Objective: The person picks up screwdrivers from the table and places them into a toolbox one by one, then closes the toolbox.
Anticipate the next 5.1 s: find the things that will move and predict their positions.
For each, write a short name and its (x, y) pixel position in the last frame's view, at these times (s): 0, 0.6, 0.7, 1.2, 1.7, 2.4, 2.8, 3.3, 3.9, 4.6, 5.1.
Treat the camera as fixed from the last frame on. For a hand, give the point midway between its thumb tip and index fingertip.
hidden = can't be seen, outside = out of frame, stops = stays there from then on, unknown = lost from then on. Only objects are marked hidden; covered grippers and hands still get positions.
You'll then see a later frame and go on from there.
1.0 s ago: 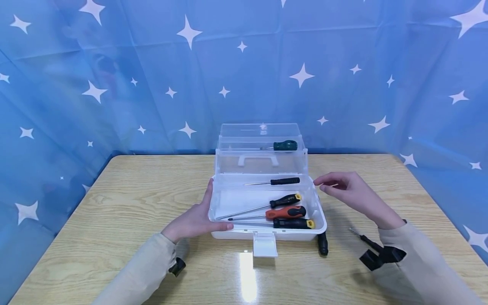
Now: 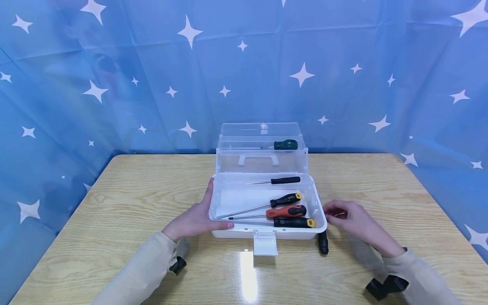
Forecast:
long black ridged-handle screwdriver: (323, 239) (323, 239) (323, 237) (332, 218) (334, 209) (343, 196) (344, 191) (343, 187) (335, 186) (325, 182) (319, 176)
right hand: (329, 215) (331, 223) (332, 223) (336, 218) (339, 208) (349, 195) (351, 189) (350, 186) (343, 185) (334, 182) (329, 177)

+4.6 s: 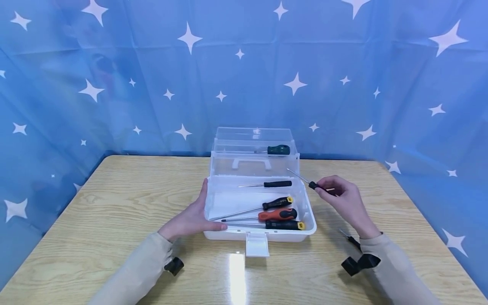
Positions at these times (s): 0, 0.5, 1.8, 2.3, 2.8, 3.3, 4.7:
long black ridged-handle screwdriver: (315, 186) (309, 180) (282, 171) (273, 170) (265, 174) (266, 178) (266, 178)
right hand: (324, 186) (318, 182) (292, 172) (281, 171) (273, 173) (279, 171) (316, 188)

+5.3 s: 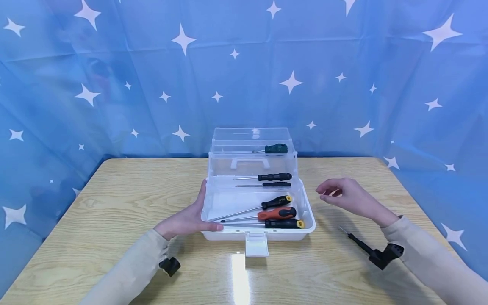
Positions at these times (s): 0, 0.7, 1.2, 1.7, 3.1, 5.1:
short black screwdriver: (356, 241) (356, 241) (356, 241) (356, 241) (355, 236) (342, 212)
right hand: (325, 195) (335, 206) (340, 215) (345, 224) (358, 236) (350, 212)

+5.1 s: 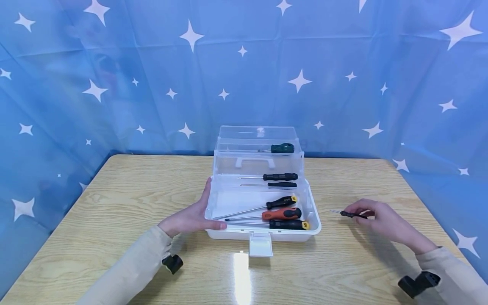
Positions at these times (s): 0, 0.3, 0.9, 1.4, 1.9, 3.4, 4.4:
short black screwdriver: (349, 214) (349, 209) (347, 199) (342, 193) (335, 185) (289, 168) (268, 168)
right hand: (357, 215) (356, 209) (355, 200) (350, 194) (342, 186) (297, 169) (276, 169)

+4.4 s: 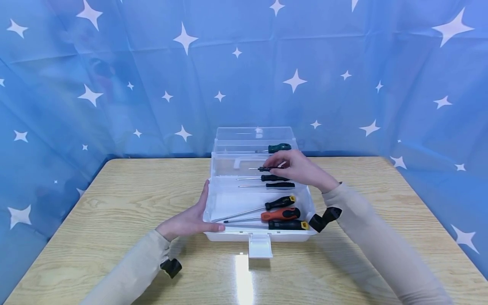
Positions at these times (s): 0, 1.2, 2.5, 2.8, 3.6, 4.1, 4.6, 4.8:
short black screwdriver: (265, 169) (253, 184) stops
left hand: (221, 202) (221, 202) (208, 175) (208, 170) (220, 158) unknown
right hand: (273, 169) (276, 170) (316, 173) (317, 175) (314, 179) (305, 162) (299, 161) (297, 161)

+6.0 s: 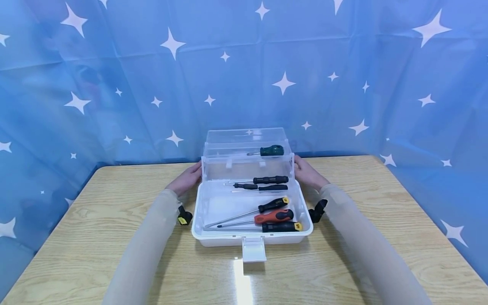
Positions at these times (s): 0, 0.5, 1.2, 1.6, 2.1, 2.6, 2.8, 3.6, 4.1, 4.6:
white toolbox with clear lid: (251, 195) (251, 192) (252, 187) (252, 186) (253, 187) (253, 189) (252, 190) (253, 194) (252, 191) (253, 184)
left hand: (212, 161) (210, 154) (208, 150) (204, 152) (201, 156) (197, 155) (196, 152) (206, 165) (212, 181) (214, 182)
right hand: (291, 160) (294, 152) (300, 145) (305, 146) (309, 152) (317, 152) (319, 151) (310, 160) (305, 177) (303, 177)

